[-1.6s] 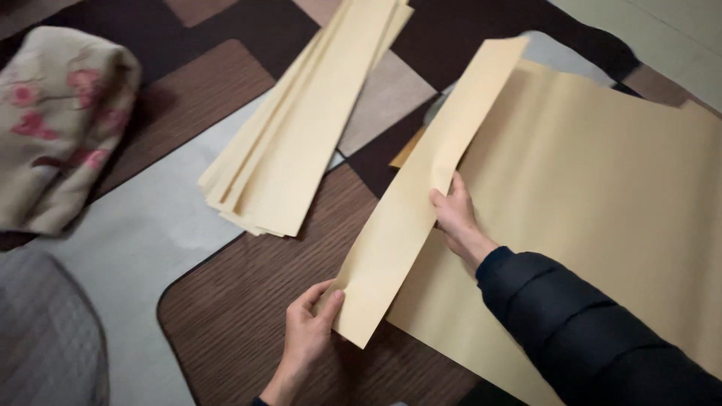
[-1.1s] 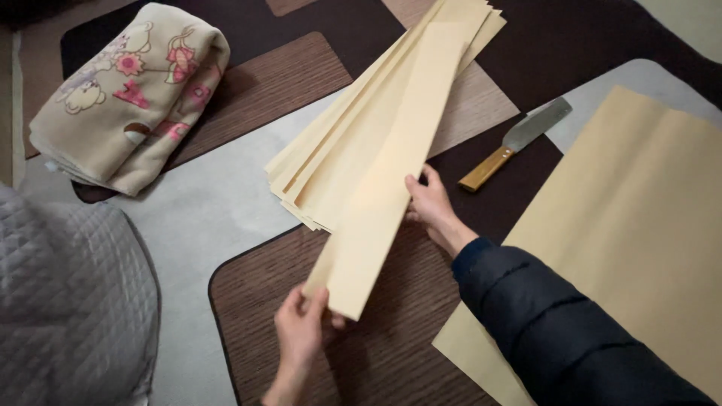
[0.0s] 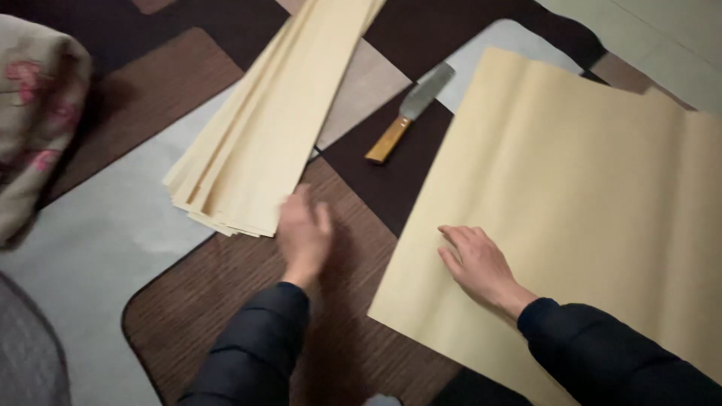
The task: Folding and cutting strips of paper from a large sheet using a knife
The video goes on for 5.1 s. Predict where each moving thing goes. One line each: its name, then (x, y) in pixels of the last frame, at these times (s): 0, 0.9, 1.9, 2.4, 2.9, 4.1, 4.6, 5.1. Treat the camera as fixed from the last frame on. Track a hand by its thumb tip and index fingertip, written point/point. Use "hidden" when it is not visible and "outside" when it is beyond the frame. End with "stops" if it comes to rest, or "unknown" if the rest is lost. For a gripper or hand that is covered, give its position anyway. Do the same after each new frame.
large tan paper sheet: (570, 220) (612, 207) (610, 234) (597, 246) (592, 262) (582, 265) (581, 263) (585, 250)
left hand: (321, 207)/(307, 187) (394, 257)/(403, 226) (415, 287)/(432, 253) (415, 297)/(432, 262) (408, 307)/(425, 269) (408, 311)/(425, 274) (408, 313)/(424, 276) (405, 313)/(419, 279)
right hand: (443, 250)/(440, 232) (447, 305)/(444, 253) (457, 245)/(462, 260) (457, 261)/(468, 267) (462, 262)/(473, 271) (463, 266)/(475, 277) stops

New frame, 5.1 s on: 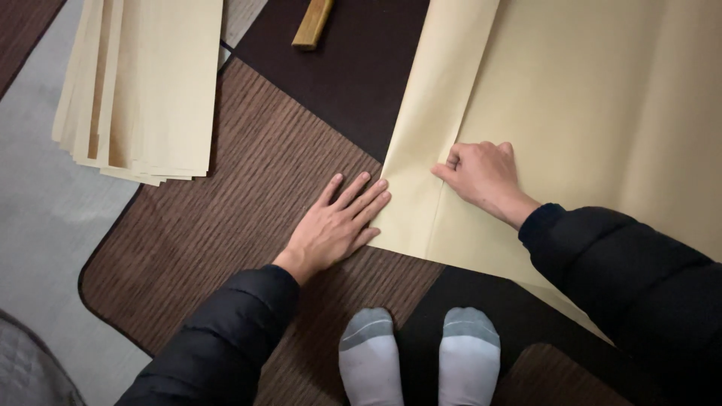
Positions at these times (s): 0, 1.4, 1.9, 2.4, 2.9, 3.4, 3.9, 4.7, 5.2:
large tan paper sheet: (581, 126) (560, 117) (558, 125) (557, 135) (555, 123) (554, 100) (548, 89) (564, 85) (546, 74)
left hand: (378, 232)/(388, 193) (373, 238)/(383, 199) (377, 207)/(386, 173) (350, 253)/(382, 230) (356, 236)/(373, 219) (372, 210)/(379, 174) (369, 212)/(381, 176) (369, 214)/(381, 177) (368, 209)/(377, 172)
right hand: (436, 171)/(454, 180) (393, 203)/(377, 178) (400, 164)/(385, 135) (402, 166)/(386, 139) (401, 166)/(385, 135) (395, 168)/(380, 142) (402, 102)/(392, 77) (395, 147)/(382, 117) (402, 50)/(402, 16)

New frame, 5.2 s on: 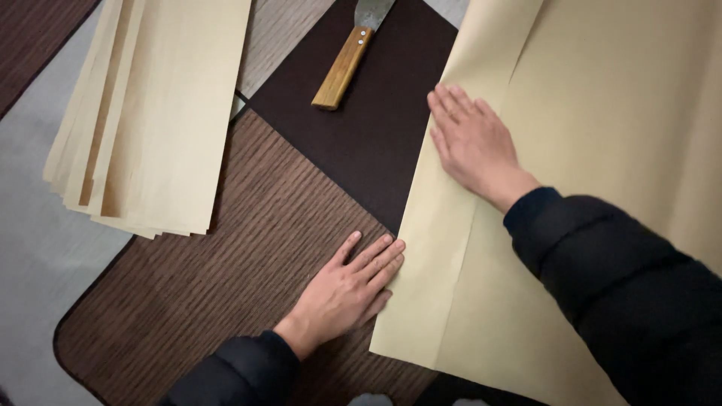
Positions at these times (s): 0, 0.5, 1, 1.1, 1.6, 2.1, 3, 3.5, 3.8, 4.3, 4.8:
large tan paper sheet: (587, 180) (600, 165) (609, 146) (607, 142) (602, 126) (603, 131) (589, 101) (579, 105) (588, 121) (599, 159) (613, 181)
left hand: (389, 294)/(400, 254) (417, 218)/(428, 195) (429, 191)/(442, 149) (431, 191)/(443, 149) (435, 185)/(442, 146) (435, 187)/(443, 149) (432, 193)/(443, 153) (430, 192)/(441, 152) (428, 193)/(438, 151) (412, 199)/(428, 161) (409, 327)/(409, 278)
right hand: (434, 130)/(434, 95) (436, 110)/(434, 75) (439, 101)/(441, 66) (442, 87)/(446, 54) (457, 21)/outside (428, 85)/(454, 41) outside outside (438, 31)/outside (386, 182)/(405, 134) (401, 186)/(418, 138)

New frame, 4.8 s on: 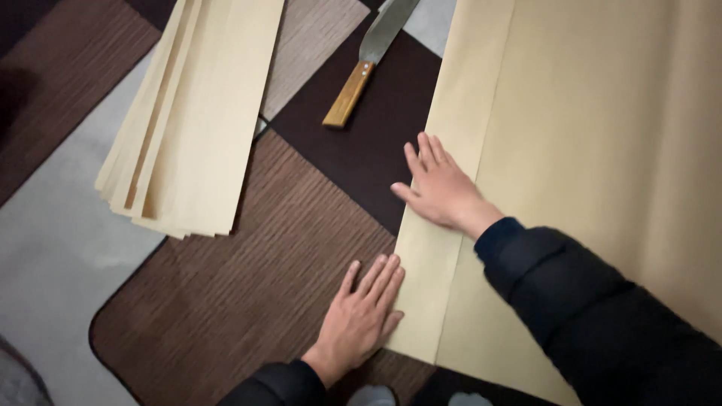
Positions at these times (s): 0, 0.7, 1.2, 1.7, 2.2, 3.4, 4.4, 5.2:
large tan paper sheet: (581, 180) (585, 189) (572, 189) (567, 196) (566, 205) (572, 224) (563, 236) (551, 234)
knife with wooden handle: (371, 53) (371, 53) (371, 53) (369, 78) (338, 199) (340, 211) (364, 382) (355, 350)
left hand: (401, 315)/(401, 269) (382, 290)/(383, 249) (372, 226)/(372, 205) (348, 135)/(349, 109) (339, 263)/(328, 248) (336, 249)/(319, 213) outside/(341, 387) (357, 375)/(340, 357)
right hand: (397, 188)/(412, 147) (423, 227)/(431, 187) (424, 230)/(433, 191) (424, 232)/(435, 188) (425, 240)/(434, 199) (412, 240)/(414, 205) (414, 240)/(420, 198) (411, 245)/(420, 199)

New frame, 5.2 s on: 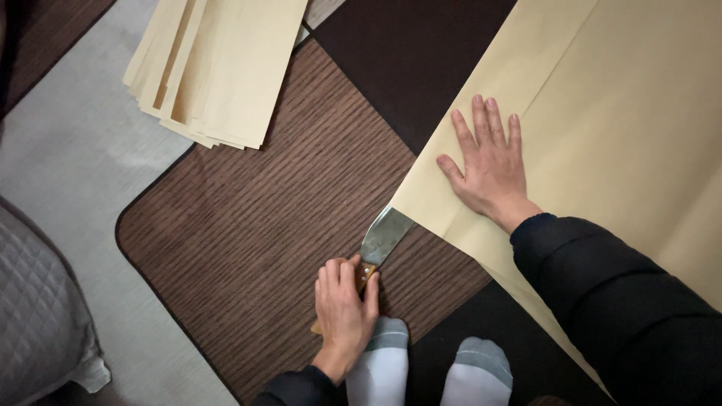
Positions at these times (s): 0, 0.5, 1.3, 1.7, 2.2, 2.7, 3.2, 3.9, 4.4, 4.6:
large tan paper sheet: (604, 152) (600, 150) (600, 146) (602, 147) (610, 144) (615, 141) (627, 136) (639, 128) (640, 107) (634, 102)
knife with wooden handle: (376, 250) (373, 248) (368, 250) (361, 258) (367, 242) (372, 219) (381, 193) (402, 143) (405, 124) (405, 124)
left hand: (375, 276)/(358, 259) (372, 275)/(356, 259) (367, 279)/(351, 264) (360, 288)/(342, 270) (363, 271)/(347, 254) (368, 248)/(353, 231) (375, 223)/(361, 205) (395, 176)/(380, 157) (430, 182)/(435, 153) (430, 188)/(432, 156)
right hand: (443, 157)/(459, 110) (442, 157)/(459, 109) (441, 158)/(457, 111) (441, 161)/(458, 111) (441, 161)/(462, 111) (441, 160)/(466, 108) (440, 161)/(469, 107) (435, 157)/(463, 105) (455, 127)/(464, 100) (487, 54)/(505, 13)

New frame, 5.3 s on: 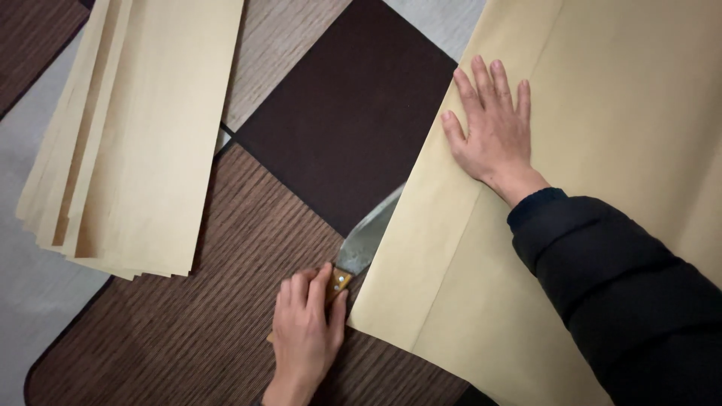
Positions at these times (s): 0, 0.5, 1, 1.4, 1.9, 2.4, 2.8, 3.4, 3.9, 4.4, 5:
large tan paper sheet: (581, 203) (586, 196) (594, 186) (599, 179) (603, 177) (606, 167) (603, 147) (607, 149) (610, 151) stops
knife with wooden handle: (354, 255) (359, 249) (374, 208) (386, 177) (399, 140) (405, 123) (405, 123) (405, 123) (405, 149) (414, 123) (436, 71)
left hand: (343, 294)/(326, 266) (350, 289)/(332, 264) (362, 248)/(347, 223) (378, 220)/(362, 195) (389, 183)/(373, 160) (445, 201)/(446, 182) (443, 210)/(447, 178) (430, 185)/(433, 163) (388, 196)/(372, 170) (394, 170)/(380, 146) (418, 123)/(403, 96)
right hand: (448, 115)/(463, 70) (447, 114)/(462, 70) (452, 110)/(469, 65) (449, 110)/(474, 67) (446, 113)/(478, 67) (447, 112)/(472, 69) (492, 39)/outside (491, 37)/outside (495, 32)/outside (496, 30)/outside (491, 29)/outside

